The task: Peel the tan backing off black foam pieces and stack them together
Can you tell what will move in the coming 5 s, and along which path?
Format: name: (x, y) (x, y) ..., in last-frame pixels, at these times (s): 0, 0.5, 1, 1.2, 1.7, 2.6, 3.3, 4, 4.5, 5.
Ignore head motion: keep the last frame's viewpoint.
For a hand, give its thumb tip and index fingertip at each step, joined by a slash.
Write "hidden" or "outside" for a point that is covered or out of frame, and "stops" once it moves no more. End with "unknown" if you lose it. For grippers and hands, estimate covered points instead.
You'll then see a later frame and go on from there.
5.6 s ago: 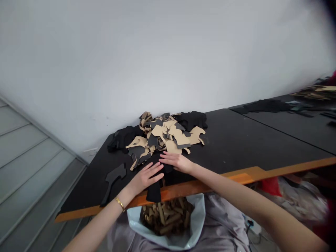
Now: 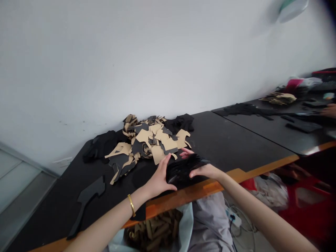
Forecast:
stack of black cut pieces: (185, 170) (188, 170) (188, 167) (191, 165) (194, 165) (195, 171) (194, 160) (189, 165) (188, 171) (193, 173)
left hand: (177, 186)/(171, 154) (181, 185)/(181, 156) (182, 186)/(179, 157) (188, 185)/(184, 159) (188, 184)/(188, 158) (186, 184)/(193, 162) (182, 173)/(184, 156) (174, 182)/(178, 157) (175, 176)/(179, 163) (174, 173)/(181, 172)
right hand: (186, 176)/(180, 151) (187, 171)/(184, 159) (188, 174)/(189, 151) (189, 170)/(199, 145) (194, 169)/(201, 162) (190, 173)/(199, 164) (192, 153)/(202, 144) (182, 175)/(180, 163) unknown

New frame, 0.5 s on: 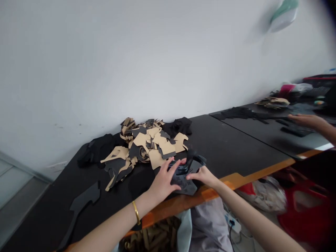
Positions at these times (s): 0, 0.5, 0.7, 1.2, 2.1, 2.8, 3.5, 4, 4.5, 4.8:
stack of black cut pieces: (186, 174) (186, 171) (189, 169) (192, 169) (193, 175) (192, 164) (188, 169) (186, 175) (191, 177) (187, 175)
left hand: (179, 190)/(179, 160) (180, 191)/(177, 161) (186, 191)/(182, 163) (186, 189)/(186, 162) (184, 189)/(191, 166) (180, 177)/(182, 160) (172, 186)/(176, 161) (173, 181)/(177, 168) (172, 177)/(179, 177) (178, 184)/(180, 166)
right hand: (185, 176)/(182, 163) (186, 179)/(187, 155) (187, 174)/(197, 149) (192, 173)/(199, 166) (188, 178)/(198, 168) (190, 157)/(200, 147) (180, 180)/(178, 167) unknown

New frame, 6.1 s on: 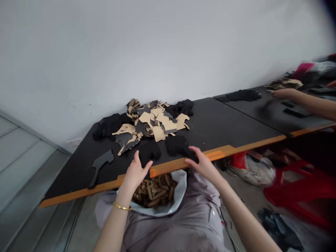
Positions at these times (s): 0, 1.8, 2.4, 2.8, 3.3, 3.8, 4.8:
black foam piece: hidden (128, 139) (125, 138) (132, 149) (143, 168) (139, 172) (165, 188)
left hand: (149, 161)/(136, 152) (127, 139)/(122, 136) (123, 135)/(122, 136) unknown

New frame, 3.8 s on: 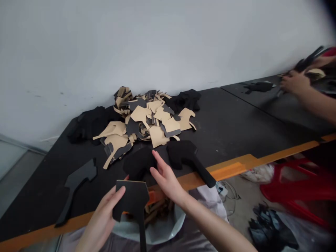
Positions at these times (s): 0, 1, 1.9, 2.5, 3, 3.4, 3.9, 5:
black foam piece: (132, 200) (172, 246) (106, 233) (99, 230) (87, 197) (100, 186) stops
black piece with gray embossed face: hidden hidden hidden hidden (137, 167) (139, 164) (141, 165) (144, 166)
black piece with gray embossed face: hidden hidden (183, 154) (183, 155) (183, 156) (182, 160) (177, 157) (147, 163)
left hand: (126, 186)/(127, 178) (174, 210)/(166, 210) (116, 203)/(121, 205) (112, 197)/(118, 190) (128, 165)/(126, 155) (139, 166)/(132, 153) (133, 160)/(131, 160) (135, 168)/(134, 169)
right hand: (152, 169)/(153, 151) (169, 205)/(170, 211) (201, 176)/(203, 163) unknown

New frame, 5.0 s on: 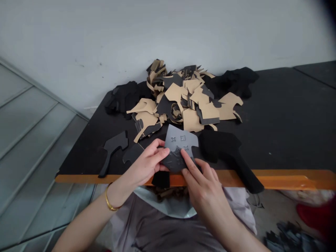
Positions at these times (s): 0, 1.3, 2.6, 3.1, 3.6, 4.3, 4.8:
black piece with gray embossed face: (180, 148) (179, 157) (180, 178) (171, 159) (169, 147) stops
black piece with gray embossed face: (180, 146) (175, 155) (179, 174) (169, 156) (170, 143) (193, 130) (224, 142)
left hand: (172, 148)/(168, 149) (170, 153)/(164, 151) (174, 164)/(166, 164) (165, 150)/(157, 151) (165, 138)/(162, 138) (163, 132)/(164, 132) (167, 136)/(164, 133)
right hand: (190, 176)/(182, 176) (203, 154)/(202, 139) (187, 148)/(183, 149) (187, 151)/(183, 139) (169, 175)/(165, 161) (205, 153)/(198, 140) (249, 155)/(240, 145)

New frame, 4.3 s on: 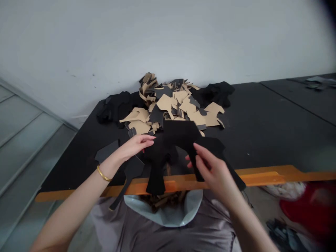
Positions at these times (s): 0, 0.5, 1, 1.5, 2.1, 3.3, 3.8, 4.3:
black foam piece: (132, 170) (132, 170) (132, 170) (132, 168) (173, 233) (204, 229) (211, 192) (217, 153)
black piece with gray embossed face: (184, 137) (211, 146) stops
left hand: (156, 140)/(157, 139) (160, 143)/(158, 140) (157, 143)/(157, 140) (133, 164)/(126, 147) (163, 210)/(157, 212) (198, 227)/(196, 241) unknown
right hand: (194, 157)/(188, 146) (231, 157)/(224, 148) (227, 159)/(222, 150) (235, 177)/(229, 158) (215, 202)/(204, 196) (199, 198)/(200, 206) unknown

